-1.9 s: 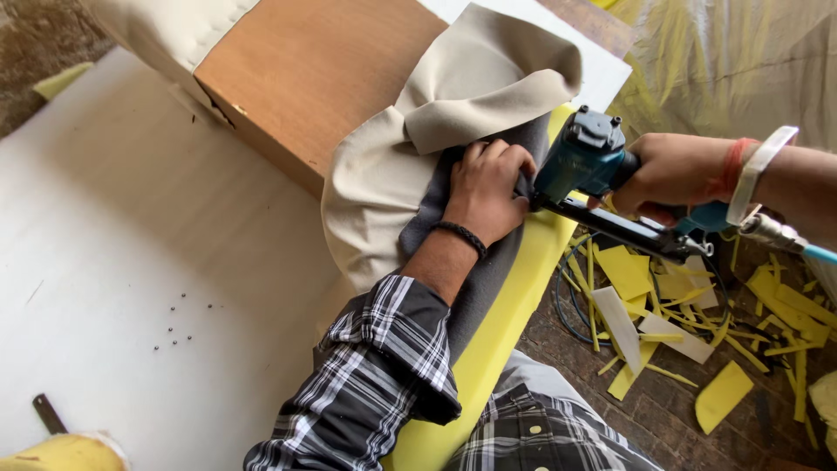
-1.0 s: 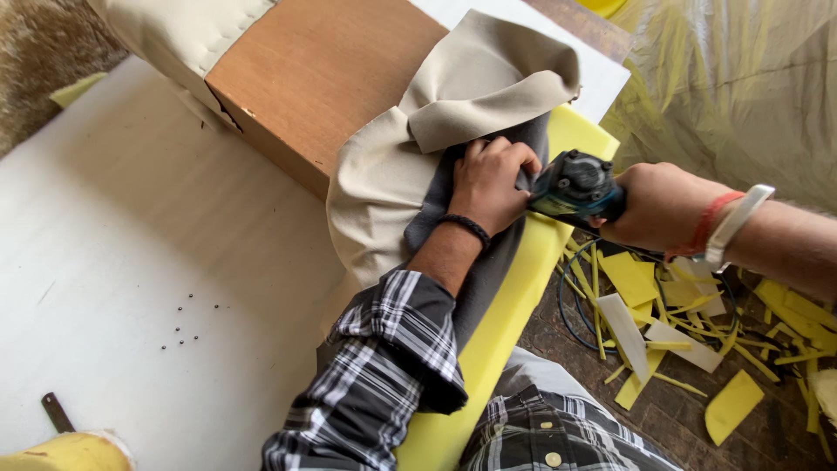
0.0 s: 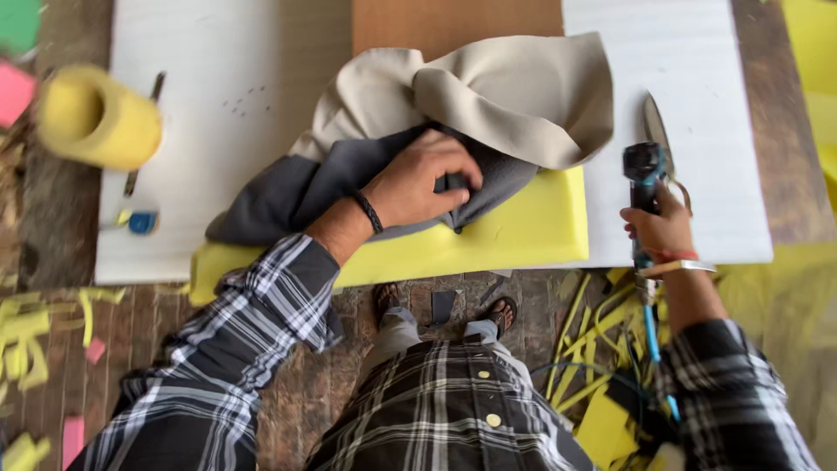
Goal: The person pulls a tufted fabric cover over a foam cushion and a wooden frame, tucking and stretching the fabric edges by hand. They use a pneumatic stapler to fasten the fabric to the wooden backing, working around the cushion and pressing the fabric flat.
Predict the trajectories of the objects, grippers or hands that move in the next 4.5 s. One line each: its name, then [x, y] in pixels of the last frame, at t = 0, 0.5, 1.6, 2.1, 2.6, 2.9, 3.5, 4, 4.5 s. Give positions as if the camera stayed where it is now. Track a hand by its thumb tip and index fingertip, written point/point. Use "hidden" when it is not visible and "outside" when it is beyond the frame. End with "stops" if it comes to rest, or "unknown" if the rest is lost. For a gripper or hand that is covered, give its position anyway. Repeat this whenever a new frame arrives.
teal pneumatic stapler: [643, 194] [623, 156] stops
cream tufted fabric cover with grey backing: [438, 131] [411, 133] [461, 169] [440, 162] [428, 159] [434, 161] [447, 182] stops
left hand: [460, 199]/[468, 187] [422, 215]/[398, 207] [446, 317]/[456, 313] [464, 185]/[449, 182] [445, 176]/[435, 180] [437, 187]/[433, 183] [480, 108]/[472, 112] [467, 125]/[472, 114] [467, 134]/[450, 80]
right hand: [621, 206]/[633, 188] [595, 157]/[617, 126] [622, 239]/[645, 208] [485, 169]/[477, 159] [472, 156]/[475, 151] [496, 131]/[496, 119] [493, 125]/[512, 119] [506, 124]/[510, 124] [533, 22]/[530, 50]

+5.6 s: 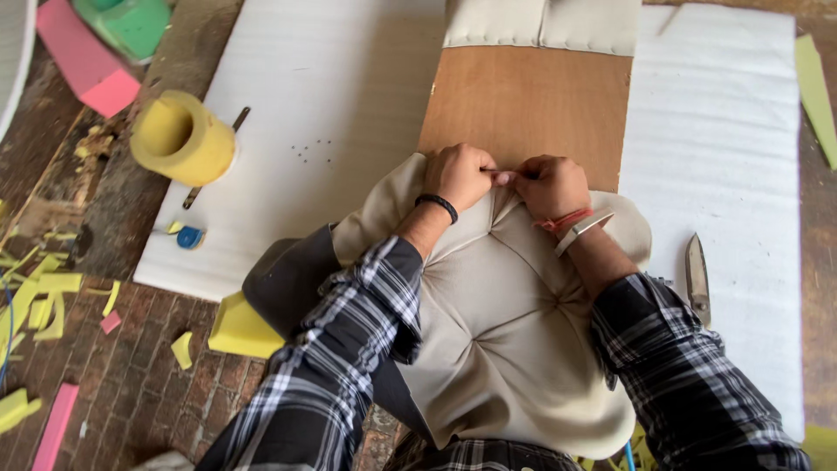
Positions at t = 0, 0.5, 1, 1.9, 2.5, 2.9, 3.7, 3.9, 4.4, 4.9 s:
cream tufted fabric cover with grey backing: [484, 288] [491, 296] [473, 277] [494, 265] [483, 289] [491, 282] [449, 300] [467, 289] [468, 286] [457, 293]
left hand: [506, 175]/[489, 174] [500, 180]/[495, 179] [487, 168]/[480, 138] [373, 329]/[363, 272] [290, 268]/[312, 241] [298, 257]/[316, 232] [230, 261]/[228, 274] [235, 264]/[230, 275] [252, 255]/[254, 264] [231, 265]/[209, 251]
right hand: [501, 177]/[521, 177] [629, 217]/[649, 234] [610, 209]/[607, 221] [392, 337]/[406, 254] [366, 357]/[386, 269] [364, 355]/[377, 274] [329, 418]/[335, 356] [381, 322]/[383, 284] [424, 162]/[454, 156] [423, 165]/[433, 158]

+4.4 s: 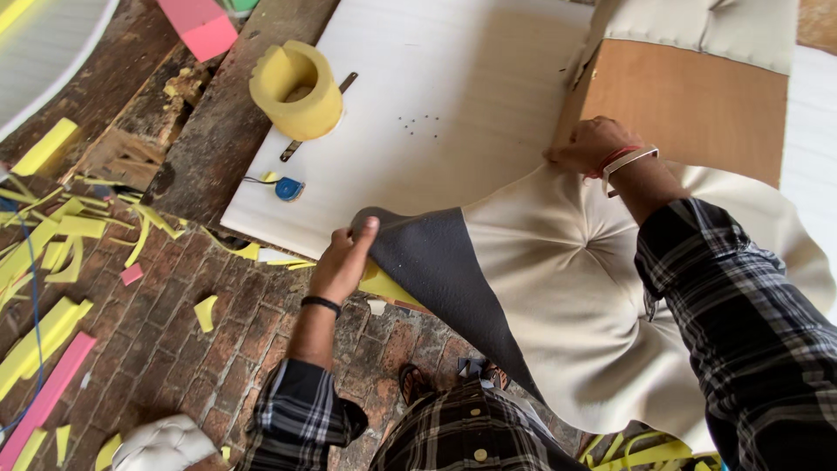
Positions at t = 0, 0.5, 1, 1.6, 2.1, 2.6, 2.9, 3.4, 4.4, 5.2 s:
cream tufted fabric cover with grey backing: [582, 281] [577, 287] [577, 280] [602, 270] [598, 313] [615, 328] [612, 319] [618, 284] stops
left hand: [365, 221]/[352, 232] [354, 227]/[339, 209] [350, 227]/[339, 213] [352, 204]/[351, 200] [429, 150]/[430, 146] [436, 152]/[434, 152] [422, 199]/[426, 203] [458, 262]/[457, 258] [464, 279]/[453, 272] [476, 269]/[457, 273]
right hand: [550, 156]/[575, 155] [542, 159]/[548, 155] [533, 137]/[543, 135] [467, 250]/[485, 197] [457, 281]/[489, 229] [455, 289]/[491, 237] [452, 278]/[480, 232] [491, 271]/[496, 234] [490, 300]/[483, 284] [464, 299]/[460, 296]

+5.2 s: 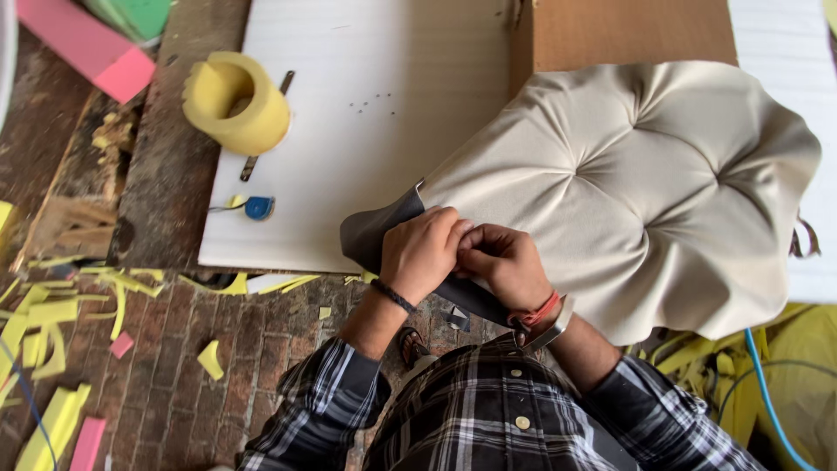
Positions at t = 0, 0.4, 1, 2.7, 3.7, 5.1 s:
cream tufted fabric cover with grey backing: [602, 196] [602, 196] [602, 196] [639, 150] [638, 159] [592, 134]
left hand: [466, 219]/[448, 229] [493, 206]/[489, 217] [493, 207]/[487, 222] unknown
right hand: [462, 254]/[457, 251] [510, 221]/[509, 217] [501, 221]/[499, 220] [539, 192]/[533, 187] [505, 145]/[496, 140] [473, 201]/[454, 183]

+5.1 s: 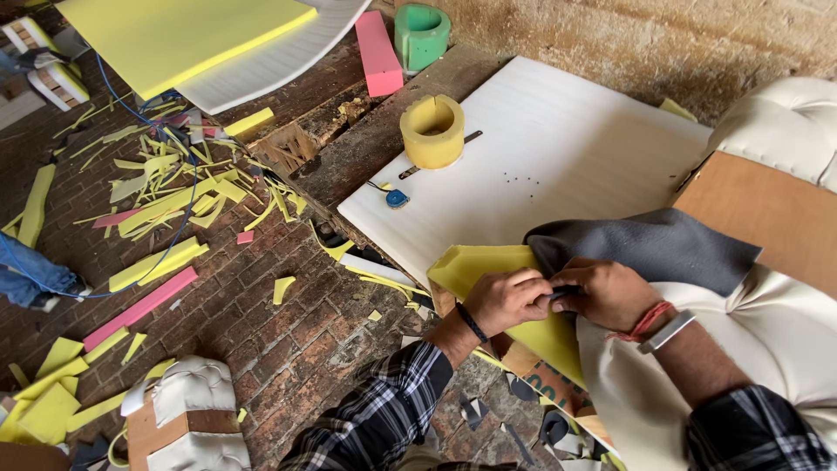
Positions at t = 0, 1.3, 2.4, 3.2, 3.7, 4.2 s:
teal pneumatic stapler: hidden hidden hidden outside [628, 338] [607, 300]
cream tufted fabric cover with grey backing: [693, 321] [686, 311] [731, 399] [721, 383] [712, 387] [695, 370]
left hand: [546, 299]/[542, 293] [544, 315]/[536, 304] [535, 346]/[535, 337] [518, 321]/[515, 313] [543, 327]/[537, 318] [540, 323]/[532, 318]
right hand: [557, 311]/[551, 288] [556, 313]/[552, 298] [606, 366]/[611, 343] outside [645, 374]/[637, 331] [621, 330]/[645, 315]

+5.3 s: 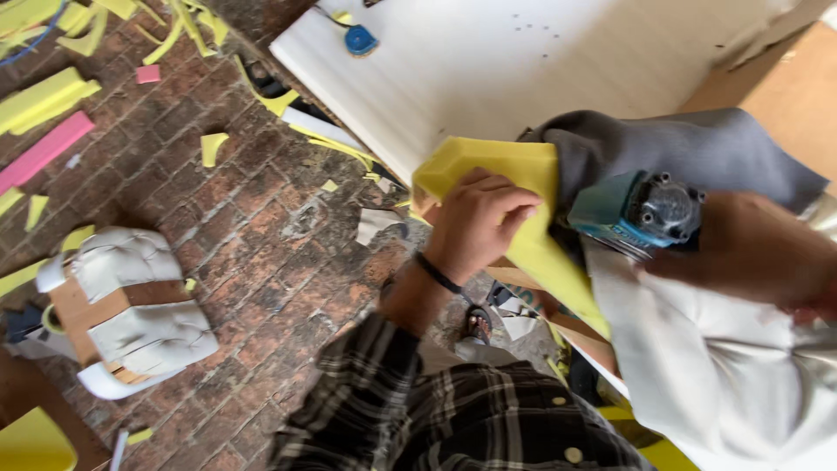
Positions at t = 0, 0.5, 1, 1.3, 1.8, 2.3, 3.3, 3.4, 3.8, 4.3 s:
teal pneumatic stapler: [637, 216] [600, 412] [508, 407] [470, 400] [468, 390] [481, 372] outside outside outside outside
cream tufted fabric cover with grey backing: [713, 288] [708, 277] [680, 344] [632, 347] [624, 341] [640, 341] [697, 379] [703, 376] [715, 373] [692, 323]
left hand: [534, 207]/[535, 202] [528, 255]/[565, 249] [566, 292]/[576, 278] [534, 321]/[554, 311] [516, 339]/[531, 329] [520, 338]/[530, 328] [625, 302]/[656, 321] [644, 289]/[680, 334] [683, 280]/[679, 302] [384, 254]/[409, 248]
right hand: [652, 274]/[666, 252] [564, 422]/[572, 433] [496, 385]/[483, 391] [469, 374]/[452, 378] [468, 364]/[445, 369] [477, 346]/[449, 351] outside outside outside outside

